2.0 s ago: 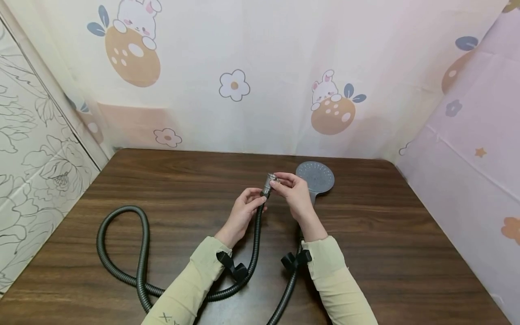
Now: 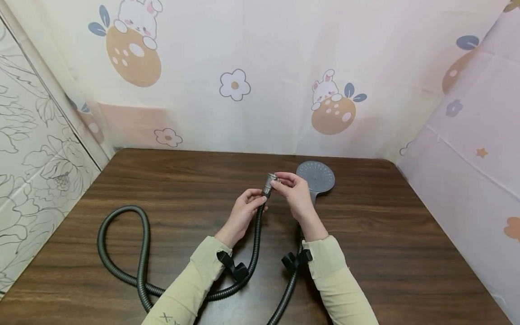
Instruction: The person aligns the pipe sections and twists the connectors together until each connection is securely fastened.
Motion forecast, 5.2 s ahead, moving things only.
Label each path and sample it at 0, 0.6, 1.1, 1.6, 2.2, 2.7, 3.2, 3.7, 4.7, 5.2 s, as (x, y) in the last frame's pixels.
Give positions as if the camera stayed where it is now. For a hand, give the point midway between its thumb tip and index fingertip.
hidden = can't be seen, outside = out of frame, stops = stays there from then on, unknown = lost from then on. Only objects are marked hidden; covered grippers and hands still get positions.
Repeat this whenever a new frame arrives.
silver metal elbow connector: (271, 178) (271, 179) (271, 178) (270, 179) (270, 179) (270, 179) (268, 180) (270, 181) (273, 185) (274, 188)
left hand: (272, 195) (272, 195) (271, 194) (273, 197) (273, 195) (273, 196) (272, 197) (274, 197) (274, 203) (275, 208)
right hand: (281, 178) (281, 179) (281, 178) (280, 179) (279, 178) (279, 179) (278, 180) (278, 181) (283, 186) (285, 190)

